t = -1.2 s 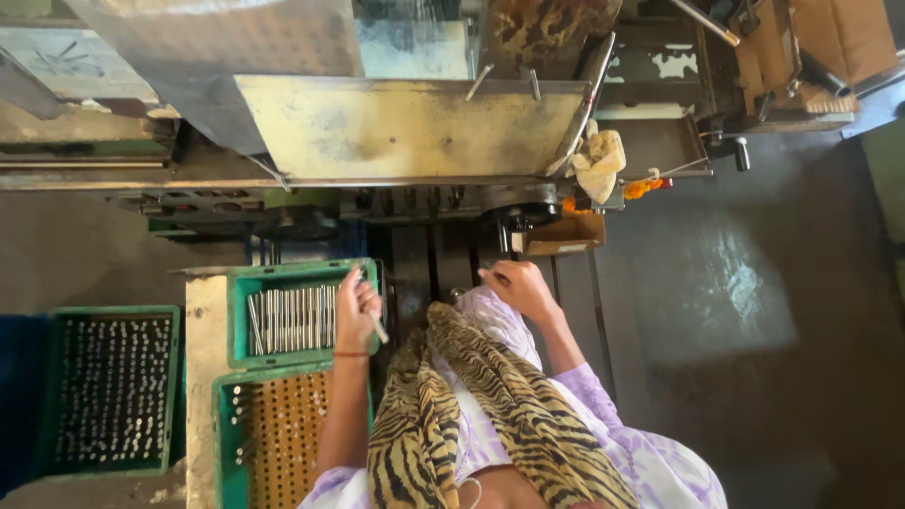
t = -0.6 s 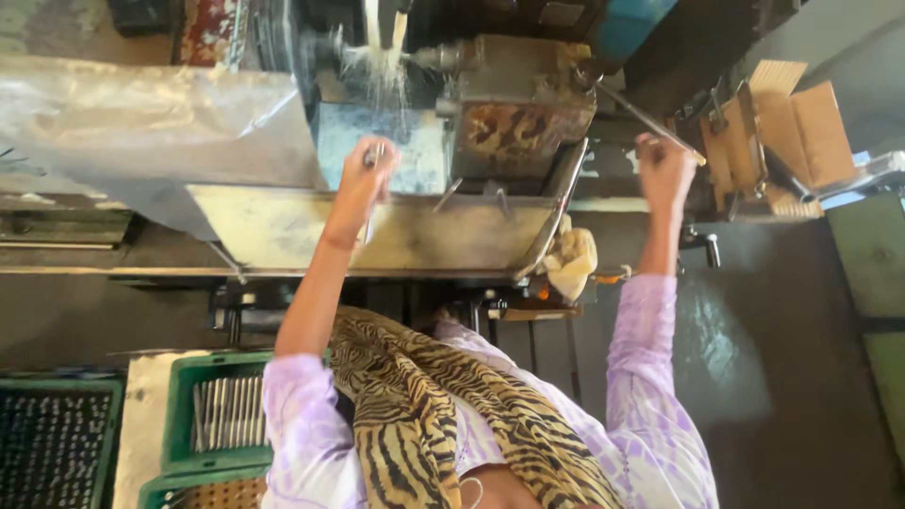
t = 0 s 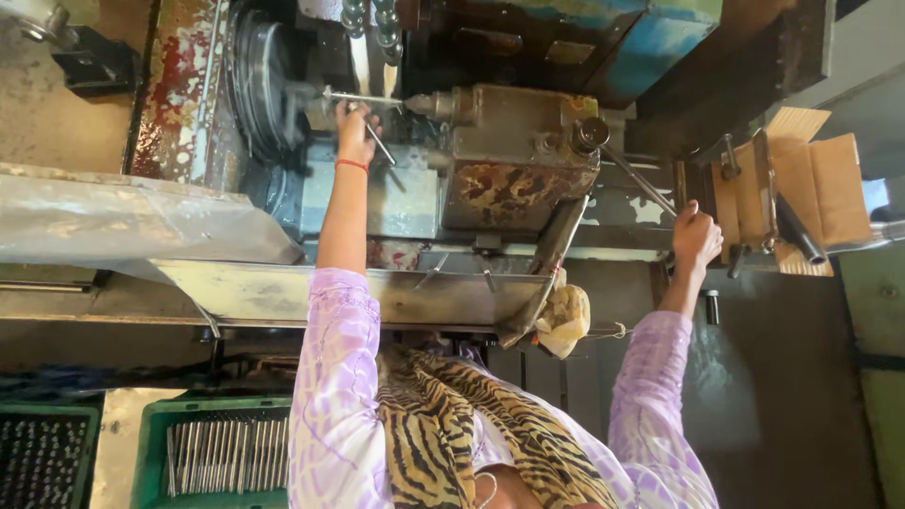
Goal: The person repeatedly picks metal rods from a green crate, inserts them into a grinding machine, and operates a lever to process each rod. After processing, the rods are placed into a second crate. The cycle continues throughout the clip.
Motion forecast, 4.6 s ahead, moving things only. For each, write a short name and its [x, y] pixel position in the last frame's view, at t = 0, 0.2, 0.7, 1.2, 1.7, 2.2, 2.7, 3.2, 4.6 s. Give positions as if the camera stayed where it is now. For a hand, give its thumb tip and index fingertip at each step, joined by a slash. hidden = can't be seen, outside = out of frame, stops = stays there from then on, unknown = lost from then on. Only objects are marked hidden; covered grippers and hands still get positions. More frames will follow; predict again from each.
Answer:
steel rod: [378, 143] [381, 136] [396, 99] [372, 106] [364, 102] [366, 100] [364, 97] [364, 97] hidden
steel rod: [366, 99] [366, 111] [386, 101] [364, 113] [358, 110] [359, 109] [349, 145] [263, 335] [208, 488]
long metal tailstock lever: [641, 181] [641, 184] [645, 181] [646, 180] [643, 185] [649, 186] [655, 192] [655, 192] hidden
metal ring clamp with stem: [328, 93] [333, 95] [350, 80] [329, 102] [321, 106] [322, 102] [315, 101] [269, 320] [232, 451]
metal ring clamp with stem: [360, 144] [361, 123] [363, 75] [339, 95] [331, 95] [331, 93] [327, 98] [322, 104] hidden
left hand: [370, 86]/[349, 72] [366, 84]/[350, 77] [388, 68]/[364, 61] [367, 81]/[334, 80] [362, 82]/[326, 80] [361, 81]/[324, 79] [343, 101]/[341, 111] [290, 311]/[272, 321] [244, 425]/[243, 450]
right hand: [692, 191]/[686, 214] [694, 194]/[687, 214] [705, 186]/[699, 207] [707, 187]/[697, 209] [695, 197]/[689, 214] [692, 221]/[699, 219] [588, 332]/[575, 336] [541, 330]/[533, 336] [265, 408]/[263, 415]

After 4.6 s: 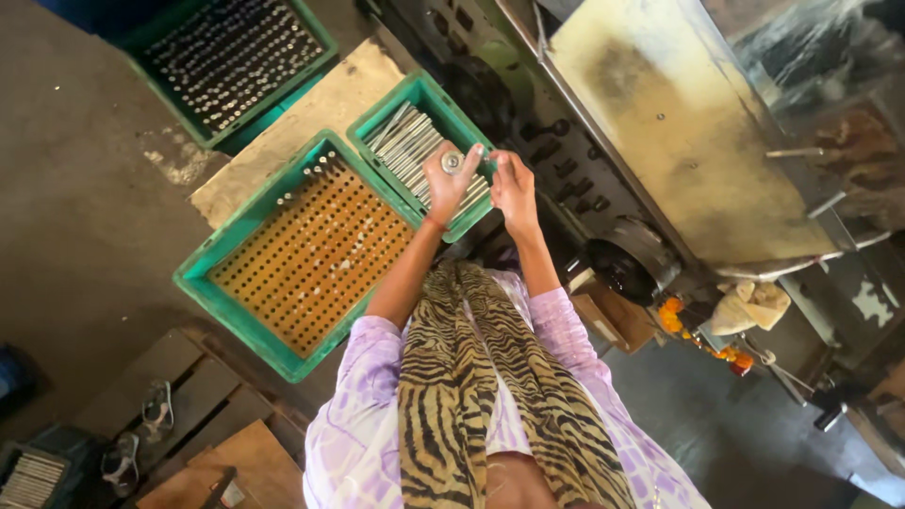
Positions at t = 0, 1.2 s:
metal ring clamp with stem: [454, 161] [574, 226]
left hand: [484, 150]/[461, 168] [355, 164]/[342, 137]
right hand: [505, 154]/[490, 160] [592, 244]/[593, 239]

